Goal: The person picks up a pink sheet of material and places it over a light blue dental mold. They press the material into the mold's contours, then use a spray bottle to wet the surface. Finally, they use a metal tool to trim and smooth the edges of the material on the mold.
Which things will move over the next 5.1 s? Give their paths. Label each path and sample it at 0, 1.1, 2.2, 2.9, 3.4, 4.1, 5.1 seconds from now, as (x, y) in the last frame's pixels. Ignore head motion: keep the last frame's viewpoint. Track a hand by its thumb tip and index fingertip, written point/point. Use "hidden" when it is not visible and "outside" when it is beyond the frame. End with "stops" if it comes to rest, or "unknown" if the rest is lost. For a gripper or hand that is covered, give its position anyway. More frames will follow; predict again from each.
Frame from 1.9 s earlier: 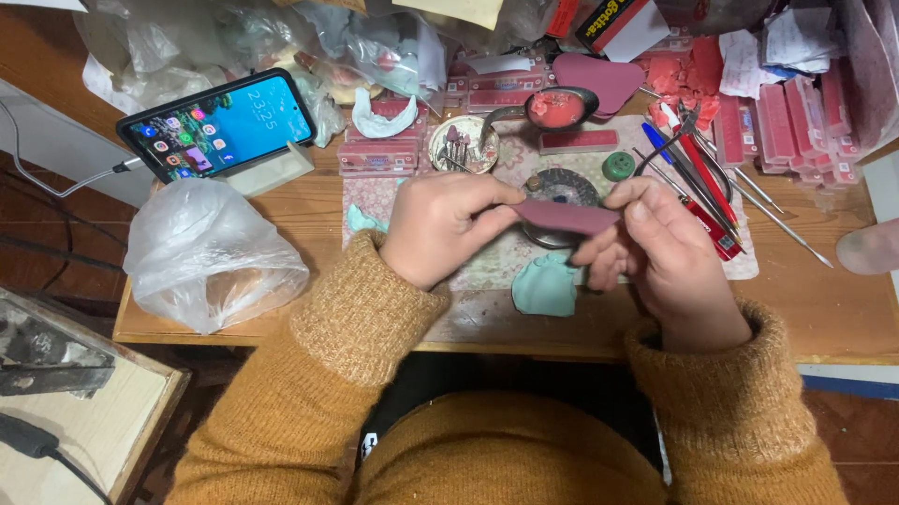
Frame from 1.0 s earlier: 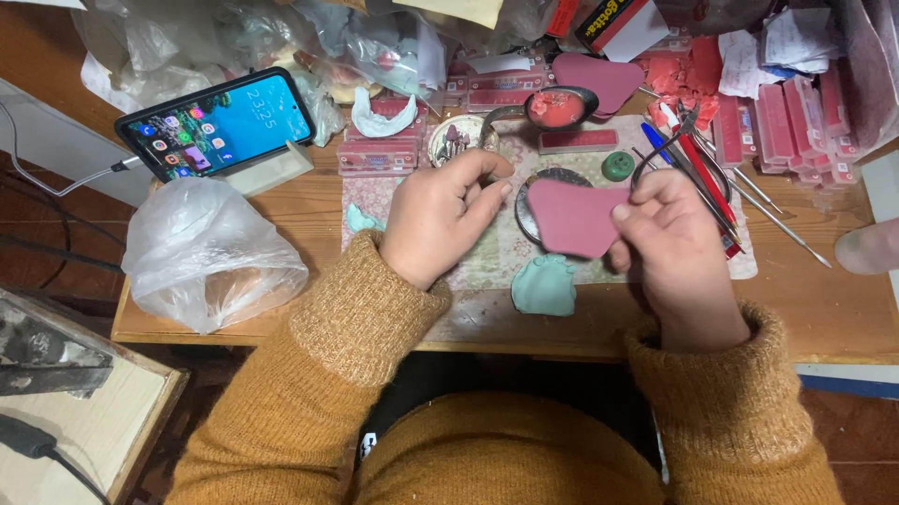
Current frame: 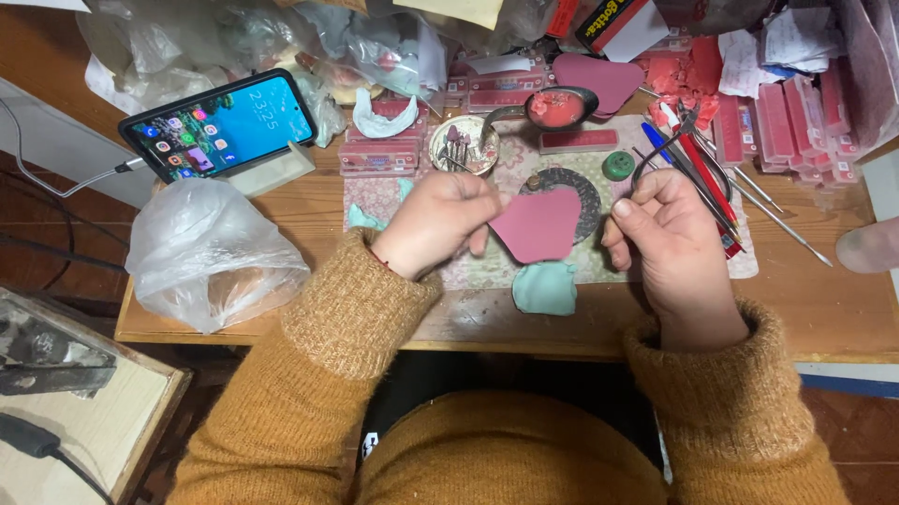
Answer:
pink wax sheet: (538, 224) (592, 184) (547, 205) (541, 211) (563, 213) (584, 204) (538, 206)
left hand: (503, 200)/(498, 219) (521, 209)/(494, 190) (515, 205)/(511, 229) (513, 205)/(505, 228) (511, 212)/(511, 199) (509, 191)/(498, 180) (496, 185)/(493, 208)
right hand: (622, 204)/(635, 191) (642, 196)/(660, 187) (604, 217)/(619, 207) (628, 202)/(641, 195) (630, 204)/(614, 193) (637, 198)/(657, 194) (623, 205)/(632, 191)

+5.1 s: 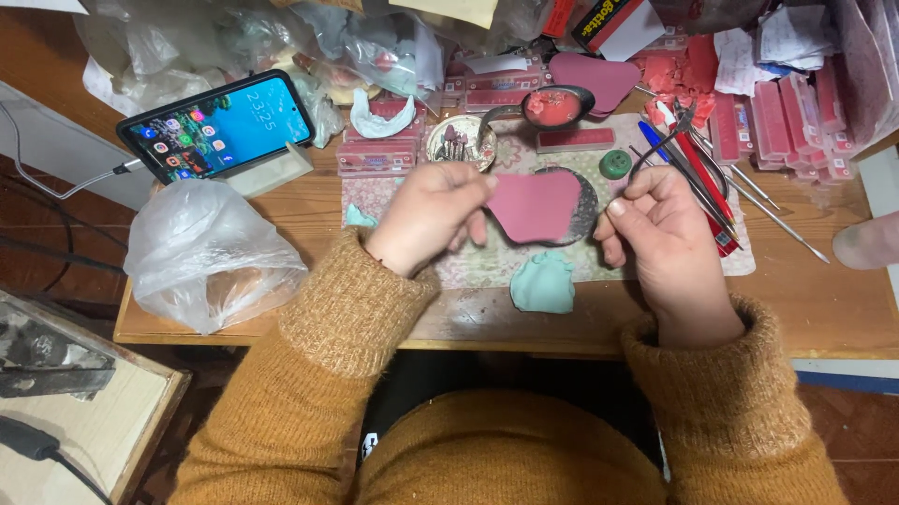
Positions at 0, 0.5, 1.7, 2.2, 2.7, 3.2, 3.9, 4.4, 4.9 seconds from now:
pink wax sheet: (534, 205) (528, 206) (555, 210) (552, 207) (533, 187) (556, 203) (586, 201) (560, 205) (581, 204)
left hand: (492, 184)/(490, 207) (486, 183)/(486, 203) (504, 194)/(480, 188) (518, 209)/(519, 229) (500, 194)/(501, 211) (517, 215)/(515, 211) (515, 200)/(517, 174) (518, 194)/(517, 173) (531, 223)/(528, 214)
right hand: (618, 203)/(627, 189) (619, 202)/(629, 189) (613, 214)/(627, 207) (605, 216)/(620, 205) (627, 201)/(639, 192) (630, 197)/(617, 199) (637, 192)/(656, 182) (609, 209)/(621, 159) (635, 206)/(635, 197)

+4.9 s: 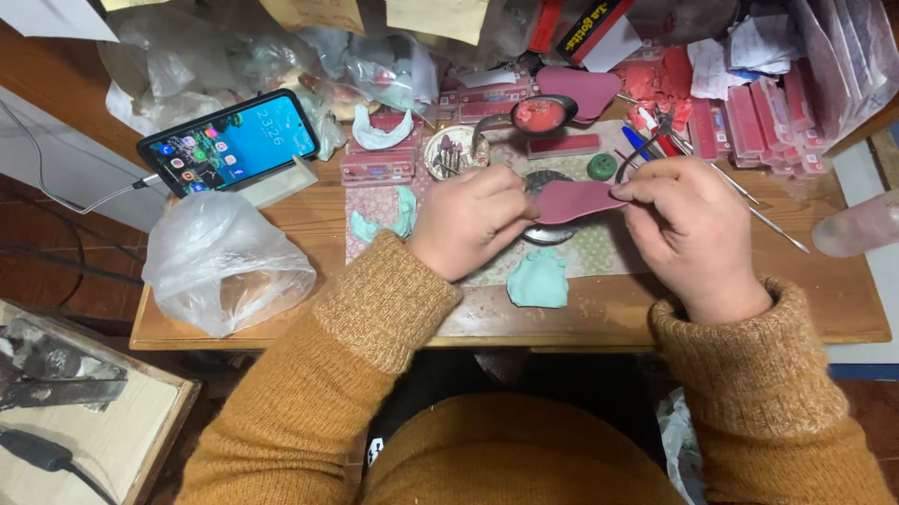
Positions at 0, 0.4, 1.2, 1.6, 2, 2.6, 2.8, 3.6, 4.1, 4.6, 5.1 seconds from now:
pink wax sheet: (576, 201) (564, 178) (590, 204) (578, 182) (547, 175) (547, 206) (547, 211) (570, 190) (584, 191) (567, 199) (548, 203)
left hand: (530, 220)/(527, 211) (519, 188)/(511, 189) (540, 218)/(536, 206) (533, 196)/(523, 195) (501, 182)/(493, 178) (514, 191)/(496, 184) (515, 191)/(492, 188) (521, 199)/(525, 189) (535, 211)/(530, 204) (517, 208)/(511, 201) (506, 186)/(492, 171)
right hand: (627, 201)/(626, 192) (610, 197)/(616, 195) (650, 206)/(654, 202) (628, 193)/(634, 186) (596, 204)/(598, 196) (589, 181)/(610, 171) (589, 183)/(614, 175) (624, 195)/(631, 190) (637, 184)/(642, 181) (624, 199)/(630, 185) (600, 186)/(615, 177)

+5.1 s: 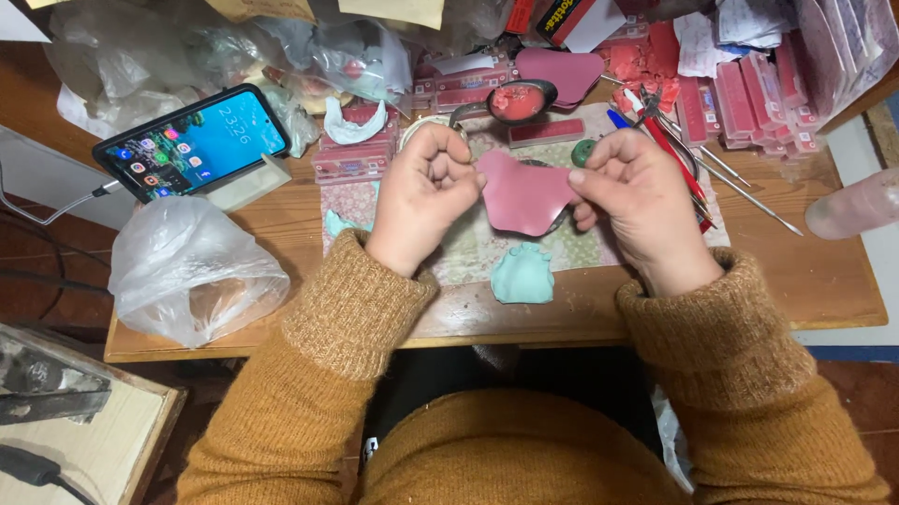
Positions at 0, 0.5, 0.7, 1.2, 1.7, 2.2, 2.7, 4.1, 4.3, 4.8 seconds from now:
pink wax sheet: (525, 194) (552, 203) (542, 192) (553, 184) (552, 179) (560, 204) (552, 270) (552, 266) (551, 271) (542, 278)
light blue full-palate dental mold: (523, 275) (523, 275) (523, 275) (523, 275) (523, 275) (523, 275) (523, 275) (523, 275) (523, 275) (539, 286)
left hand: (481, 178)/(465, 162) (506, 195)/(496, 173) (494, 190)/(499, 134) (501, 199)/(496, 186) (506, 194)/(500, 188) (494, 216)/(484, 206) (502, 308)/(514, 293) (511, 317)/(539, 287) (509, 315)/(532, 287) (532, 302)/(509, 246)
right hand: (579, 173)/(594, 163) (605, 171)/(624, 160) (599, 184)/(618, 149) (615, 181)/(618, 178) (611, 176)/(613, 174) (618, 200)/(627, 175) (595, 291)/(595, 286) (587, 310)/(562, 286) (576, 319)/(552, 290) (566, 316)/(545, 288)

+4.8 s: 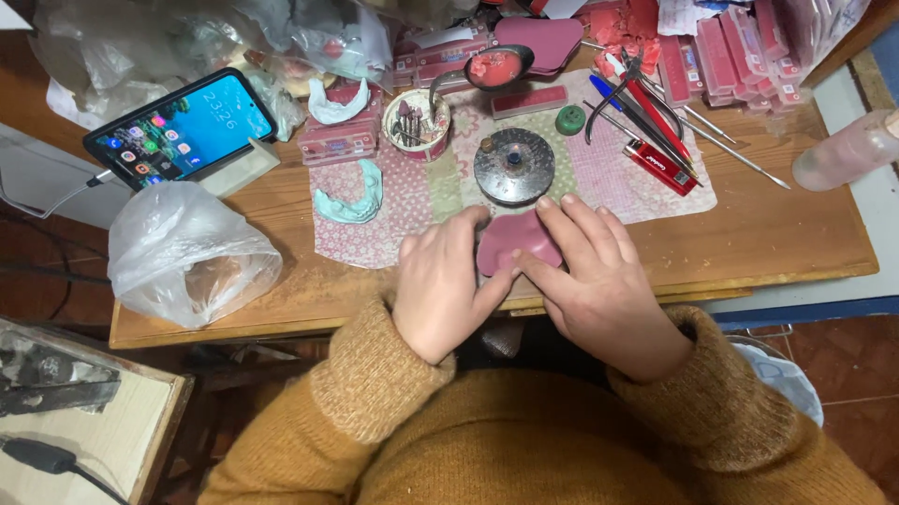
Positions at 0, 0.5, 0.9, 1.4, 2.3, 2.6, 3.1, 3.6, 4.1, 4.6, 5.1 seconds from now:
pink wax sheet: (517, 244) (532, 275) (533, 291) (526, 291) (525, 289) (540, 267) (532, 277) (530, 272) (531, 274) (533, 299) (519, 292)
light blue full-palate dental mold: (516, 251) (532, 261) (539, 269) (523, 264) (511, 262) (515, 271) (523, 287) (533, 306) (532, 306) (496, 292) (500, 267)
left hand: (509, 269)/(482, 213) (510, 276)/(508, 214) (516, 294)/(518, 243) (511, 283)/(510, 237) (507, 282)/(501, 227) (523, 307)/(547, 283) (506, 309)/(523, 289) (523, 308)/(519, 291) (521, 313)/(518, 290) (500, 329)/(513, 264) (515, 288)/(492, 271)
right hand: (543, 282)/(521, 255) (532, 275)/(529, 224) (530, 290)/(532, 255) (524, 274)/(519, 250) (536, 274)/(516, 247) (549, 256)/(524, 236) (549, 321)/(545, 270) (533, 321)/(539, 286) (543, 325)/(546, 278) (552, 307)/(543, 300) (543, 320)/(544, 237)

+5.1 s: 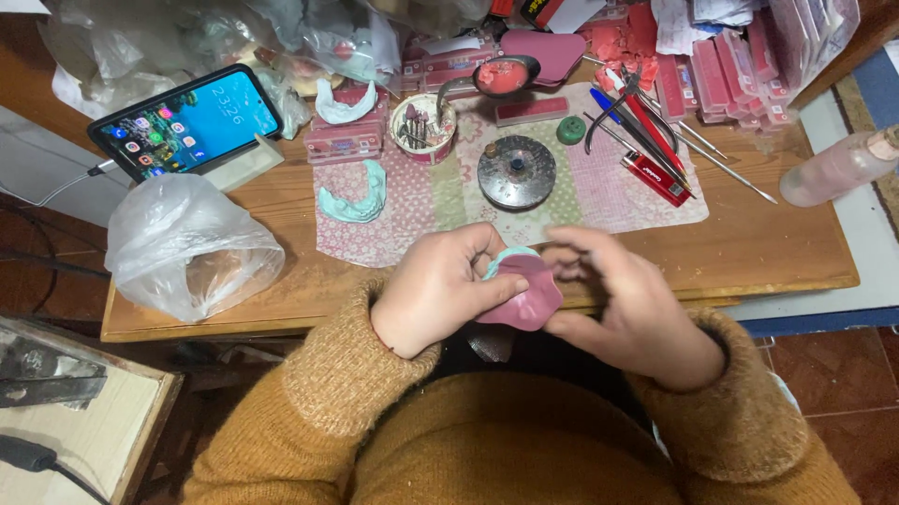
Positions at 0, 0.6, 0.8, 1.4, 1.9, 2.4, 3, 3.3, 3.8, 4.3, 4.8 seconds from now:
pink wax sheet: (523, 293) (528, 289) (531, 288) (504, 247) (507, 238) (496, 232) (501, 237) (497, 231) (502, 235) (503, 230) (515, 253)
light blue full-palate dental mold: (511, 261) (513, 257) (513, 257) (492, 216) (505, 205) (491, 196) (497, 201) (494, 195) (499, 201) (498, 194) (513, 218)
translucent squeeze bottle with nozzle: (840, 168) (840, 168) (840, 168) (883, 167) (636, 254) (555, 283) (581, 243) (565, 271) (593, 243) (587, 275) (809, 196)
left hand: (519, 289)/(497, 272) (524, 269)/(503, 271) (527, 273)/(511, 269) (497, 237)/(492, 210) (496, 233)/(488, 208) (484, 225)/(483, 192) (493, 232)/(489, 197) (491, 225)/(487, 192) (491, 228)/(490, 198) (488, 217)/(492, 189) (503, 241)/(514, 222)
right hand: (546, 321)/(549, 239) (534, 284)/(534, 258) (535, 280)/(541, 256) (867, 167)/outside (588, 278)/(658, 224) (528, 303)/(576, 250) (553, 260)/(606, 218) (539, 286)/(585, 247) (567, 255)/(612, 218) (559, 293)/(602, 250) (780, 210)/(826, 182)

